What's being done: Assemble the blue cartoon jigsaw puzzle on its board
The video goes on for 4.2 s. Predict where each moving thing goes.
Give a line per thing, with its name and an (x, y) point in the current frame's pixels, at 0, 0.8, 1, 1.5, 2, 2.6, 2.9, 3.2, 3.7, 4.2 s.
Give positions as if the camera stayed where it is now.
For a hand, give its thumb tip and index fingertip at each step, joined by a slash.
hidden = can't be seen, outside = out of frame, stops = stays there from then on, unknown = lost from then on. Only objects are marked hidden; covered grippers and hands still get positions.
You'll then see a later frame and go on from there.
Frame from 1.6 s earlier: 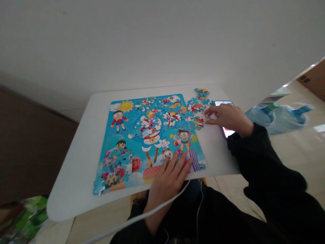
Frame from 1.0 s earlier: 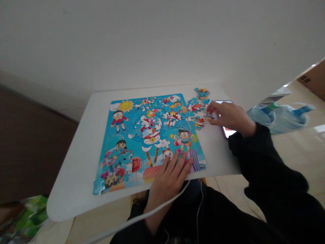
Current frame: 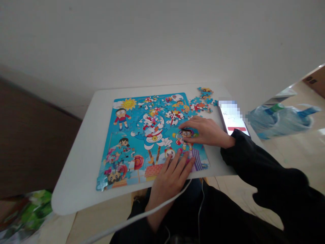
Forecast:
puzzle piece with boy's torso: (208, 110) (208, 110) (208, 110) (209, 110) (211, 110) (192, 140) (190, 142) (187, 143) stops
right hand: (184, 137)/(180, 129) (186, 135)/(184, 135) (185, 136)/(183, 135) (205, 111)/(206, 111) (210, 112)/(209, 109) (193, 139)/(191, 140) (191, 143)/(189, 141) (189, 146)/(186, 142) (187, 147)/(184, 143) (189, 145)/(187, 144)

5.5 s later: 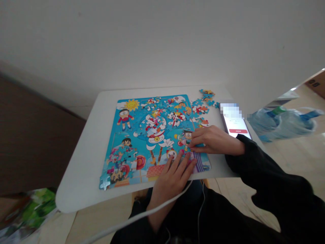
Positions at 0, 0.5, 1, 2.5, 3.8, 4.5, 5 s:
orange and blue puzzle piece: (207, 96) (207, 96) (207, 97) (186, 104) (184, 106) (184, 105) (180, 106)
right hand: (191, 150)/(192, 150) (196, 149)/(194, 150) (206, 100)/(203, 96) (185, 107)/(185, 102) (186, 106)/(183, 103) (181, 105)/(183, 102) (180, 105)/(179, 103)

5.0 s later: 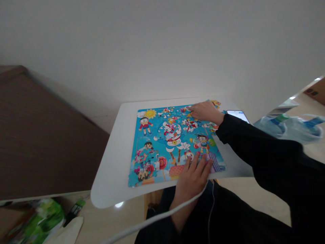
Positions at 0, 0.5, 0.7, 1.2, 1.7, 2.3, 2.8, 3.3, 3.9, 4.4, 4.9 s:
puzzle piece with pink dress: (140, 158) (140, 158) (140, 158) (140, 158) (140, 158) (140, 158) (140, 158) (140, 158) (142, 151) (150, 148) (149, 150)
left hand: (206, 173)/(211, 161) (207, 174)/(211, 162) (207, 174)/(211, 162) (207, 174)/(211, 162) (207, 173)/(211, 161) (206, 175)/(212, 162) (206, 186)/(210, 173) (142, 182)/(141, 173) (139, 171)/(148, 161) (146, 153)/(151, 145) (146, 152)/(151, 145)
right hand: (192, 112)/(190, 111) (193, 111)/(197, 113) (189, 111)/(186, 110) (187, 123)/(182, 120) (187, 128)/(185, 125) (186, 127)/(185, 125) (189, 126)/(189, 123) (144, 156)/(141, 150) (161, 149)/(160, 147) (163, 147)/(165, 141) (162, 146)/(162, 137)

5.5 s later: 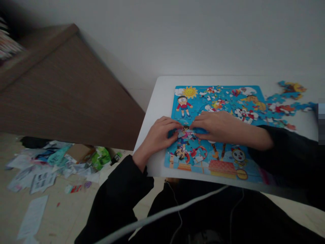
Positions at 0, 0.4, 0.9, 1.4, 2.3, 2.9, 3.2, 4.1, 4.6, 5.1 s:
puzzle piece with pink dress: (184, 134) (184, 134) (181, 134) (178, 136) hidden hidden hidden (183, 133) stops
puzzle piece with girl's face: (181, 154) (181, 154) (181, 154) (181, 154) (181, 154) (181, 154) (181, 154) (181, 125) (181, 124) (185, 124)
plain blue puzzle piece: hidden hidden hidden (172, 147) (172, 138) hidden hidden hidden hidden hidden
left hand: (178, 132)/(182, 129) (181, 134)/(182, 129) (173, 130)/(178, 130) (171, 132)/(174, 132) (174, 142)/(173, 131) (158, 125)/(161, 120) (159, 126)/(162, 120) (171, 128)/(175, 127) (173, 130)/(177, 125) (176, 133)/(182, 126)
right hand: (197, 133)/(192, 129) (194, 138)/(189, 133) (193, 134)/(185, 131) (194, 133)/(190, 130) (187, 142)/(178, 143) (181, 152)/(175, 143) (180, 149)/(168, 139) (188, 128)/(190, 125) (191, 127)/(189, 126) (196, 127)/(194, 125)

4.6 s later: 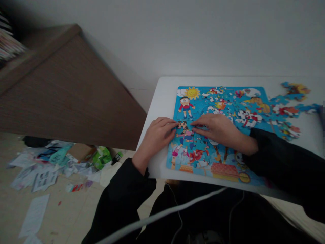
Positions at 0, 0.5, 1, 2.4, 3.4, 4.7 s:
left hand: (176, 131)/(180, 126) (179, 134)/(184, 127) (184, 142)/(191, 135) (187, 150)/(188, 139) (186, 150)/(189, 137) (181, 140)/(180, 137)
right hand: (193, 128)/(191, 127) (199, 128)/(196, 126) (196, 129)/(193, 126) (192, 134)/(189, 131) (205, 146)/(204, 143) (191, 135)/(188, 133)

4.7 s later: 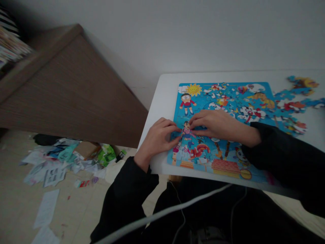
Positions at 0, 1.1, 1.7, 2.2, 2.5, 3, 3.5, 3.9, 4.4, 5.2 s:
plain blue puzzle piece: (177, 131) (178, 131) (179, 131) (179, 131) (180, 130) (179, 129) (180, 128) (181, 126) (179, 123) (179, 122)
left hand: (182, 137)/(181, 134) (175, 135)/(177, 128) (178, 133)/(181, 130) (178, 135)/(183, 133) (177, 135)/(181, 136) (177, 135)/(180, 135) (178, 132)/(179, 128) (182, 134)/(180, 124) (182, 127)/(175, 121) (182, 127)/(176, 120)
right hand: (192, 132)/(189, 130) (192, 130)/(188, 130) (192, 130)/(188, 130) (192, 130)/(189, 131) (192, 129)/(188, 127) (192, 125)/(187, 122) (193, 127)/(189, 125) (196, 129)/(194, 128) (196, 129)/(194, 128) (192, 124)/(186, 119)

